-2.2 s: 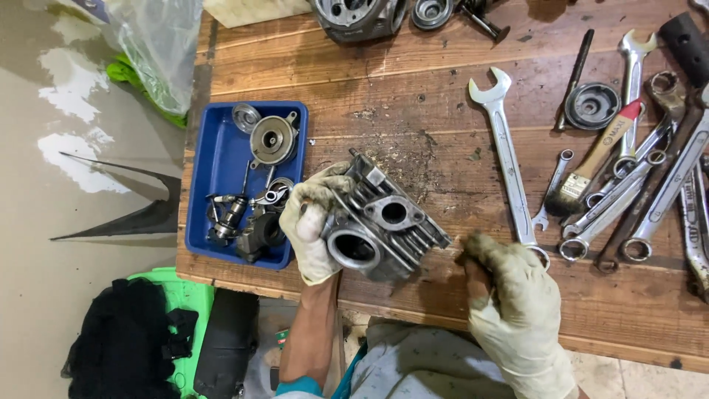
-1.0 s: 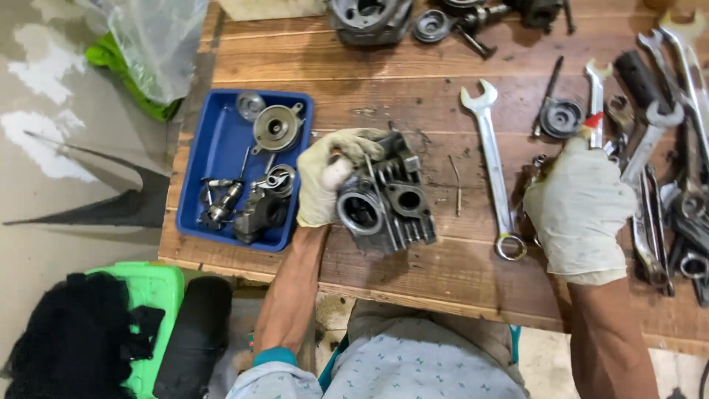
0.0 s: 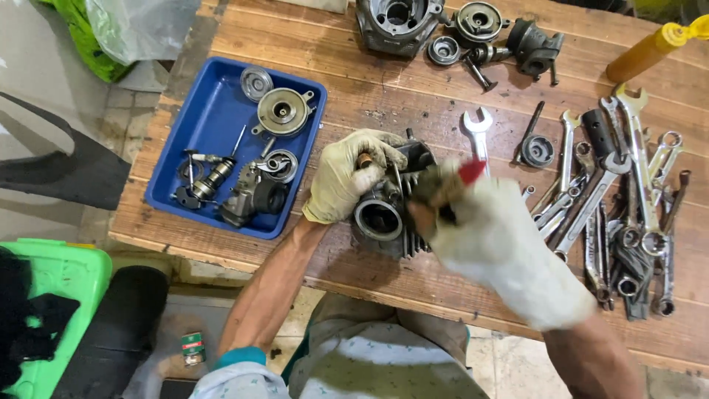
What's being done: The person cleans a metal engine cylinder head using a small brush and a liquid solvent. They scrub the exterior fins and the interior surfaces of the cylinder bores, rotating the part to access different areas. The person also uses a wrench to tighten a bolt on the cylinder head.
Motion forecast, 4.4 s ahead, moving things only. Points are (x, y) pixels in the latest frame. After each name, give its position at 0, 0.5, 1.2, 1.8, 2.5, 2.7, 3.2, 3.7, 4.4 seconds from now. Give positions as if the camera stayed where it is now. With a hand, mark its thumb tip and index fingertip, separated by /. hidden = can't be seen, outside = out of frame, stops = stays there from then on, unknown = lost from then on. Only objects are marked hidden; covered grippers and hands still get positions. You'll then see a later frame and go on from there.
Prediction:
wooden brush with red tip: (449, 188) (451, 143) (488, 177) (451, 119) (422, 121) (396, 143) (427, 184) (477, 145) (458, 164)
left hand: (376, 176)/(388, 167) (376, 160)/(392, 156) (376, 166)/(396, 156) (383, 163)/(389, 161) (385, 168)/(383, 135) (382, 164)/(386, 146) (377, 173)/(387, 162) (375, 173)/(392, 163) (382, 169)/(389, 164)
right hand: (415, 207)/(408, 193) (430, 168)/(421, 167) (444, 184)/(450, 168) (418, 153)/(415, 146) (399, 165)/(387, 160) (381, 176)/(373, 178) (412, 213)/(392, 213) (418, 157)/(429, 149) (438, 184)/(427, 175)

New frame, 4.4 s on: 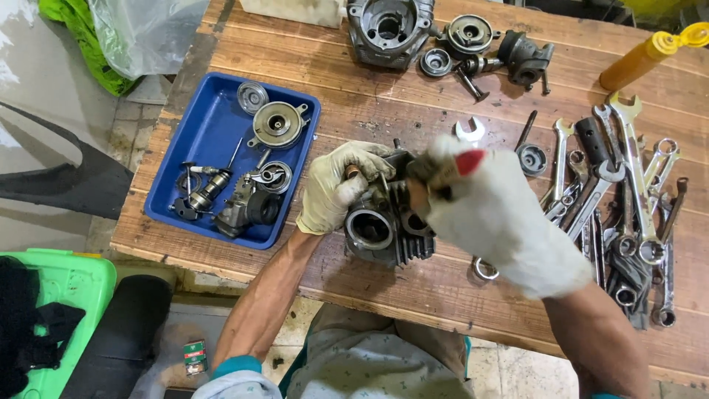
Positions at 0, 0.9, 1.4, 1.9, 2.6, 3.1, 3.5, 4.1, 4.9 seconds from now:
finned metal cylinder head: (388, 213) (391, 206) (388, 204) (393, 205) (390, 200) (390, 200) (394, 203) (394, 192) (384, 194)
wooden brush with red tip: (445, 175) (484, 215) (455, 227) (507, 230) (477, 242) (487, 239) (454, 229) (531, 201) (473, 214)
left hand: (370, 180)/(376, 176) (371, 175)/(381, 170) (374, 167)/(382, 168) (374, 168)/(384, 167) (374, 163)/(383, 162) (378, 145)/(376, 147) (378, 151)/(377, 152) (371, 153)/(369, 159) (367, 156)/(368, 160)
right hand: (425, 196)/(413, 186) (442, 230)/(435, 214) (417, 225)/(420, 223) (438, 217)/(452, 200) (436, 245)/(437, 235) (430, 241)/(435, 225) (458, 243)/(456, 226) (483, 216)/(503, 179) (430, 228)/(435, 217)

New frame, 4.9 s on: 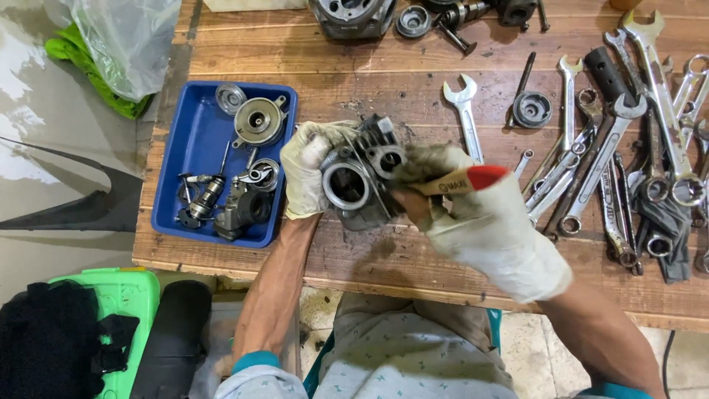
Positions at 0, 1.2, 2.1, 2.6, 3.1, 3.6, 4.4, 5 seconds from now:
finned metal cylinder head: (363, 174) (383, 172) (391, 165) (376, 161) (372, 160) (385, 142) (395, 130) (420, 137)
wooden brush with red tip: (445, 184) (536, 184) stops
thin metal pick: hidden (445, 156) (432, 176) (426, 188) (437, 168) (453, 142) (462, 157) (474, 144)
left hand: (339, 138)/(341, 142) (346, 166)/(347, 134) (405, 204)/(401, 156) (367, 179)/(348, 122) (368, 174)/(344, 120) (372, 138)/(350, 98) (371, 111)/(369, 79) (418, 155)/(405, 89)
right hand: (402, 206)/(402, 193) (451, 184)/(452, 170) (437, 172)/(436, 174) (442, 184)/(438, 178) (465, 175)/(456, 158) (476, 160)/(465, 132) (475, 166)/(474, 154) (474, 178)/(480, 145)

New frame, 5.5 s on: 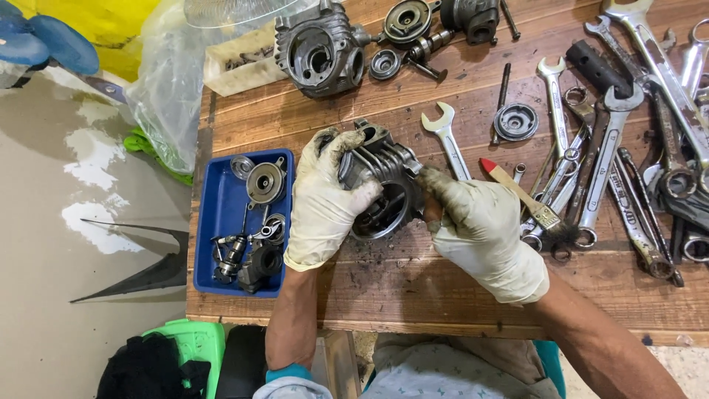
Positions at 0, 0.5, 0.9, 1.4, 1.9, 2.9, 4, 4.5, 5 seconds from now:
thin metal pick: hidden hidden hidden hidden hidden hidden hidden (435, 171) (462, 201)
left hand: (382, 182)/(354, 136) (380, 177)/(354, 136) (381, 175)/(354, 136) (387, 174)/(357, 136) (387, 176)/(359, 137) (382, 180)/(354, 138) (384, 175)/(357, 139) (395, 193)/(366, 118) (391, 195)/(380, 134)
right hand: (430, 204)/(418, 188) (439, 216)/(430, 191) (442, 219)/(428, 182) (422, 224)/(425, 178) (424, 219)/(430, 182) (436, 219)/(433, 188) (446, 197)/(434, 176) (442, 177)/(435, 168) (442, 226)/(447, 168)

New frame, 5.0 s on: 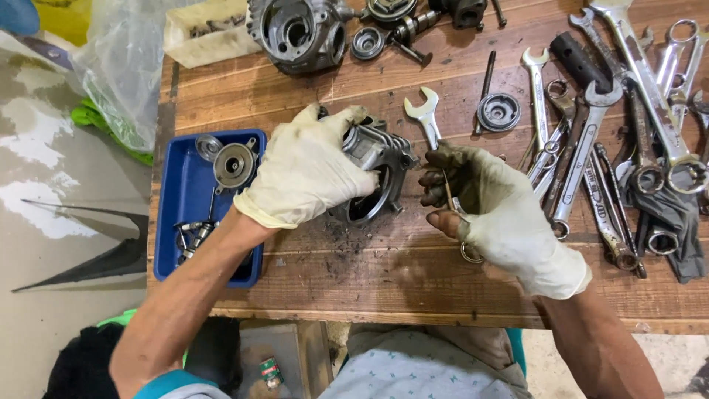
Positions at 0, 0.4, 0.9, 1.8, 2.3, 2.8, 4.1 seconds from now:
finned metal cylinder head: (371, 168) (385, 171) (405, 170) (407, 163) (410, 150) (406, 163) (408, 165)
thin metal pick: (448, 191) (464, 159) (450, 171) hidden hidden hidden hidden
left hand: (374, 182)/(363, 116) (401, 182)/(388, 138) (441, 149)/(421, 133) (421, 148)/(411, 104) (386, 113)/(390, 106) (417, 146)/(411, 106) (420, 146)/(413, 107)
right hand: (427, 217)/(434, 155) (469, 158)/(465, 143) (458, 174)/(459, 160) (458, 195)/(443, 178) (456, 187)/(444, 178) stops

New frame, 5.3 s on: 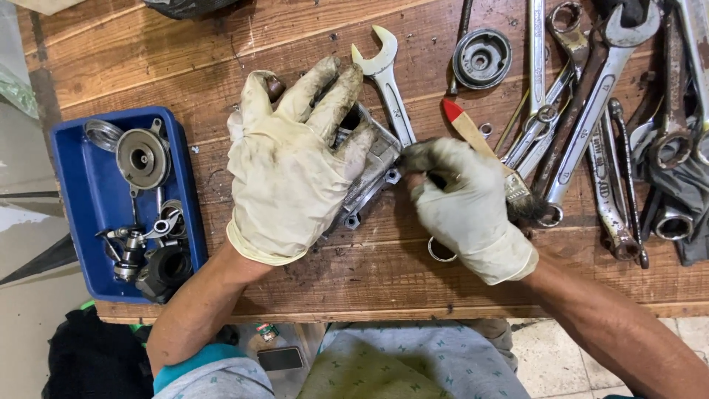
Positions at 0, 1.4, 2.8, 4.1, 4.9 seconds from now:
left hand: (367, 139)/(352, 76) (367, 138)/(352, 76) (371, 137)/(363, 103) (369, 128)/(339, 73) (371, 129)/(343, 73)

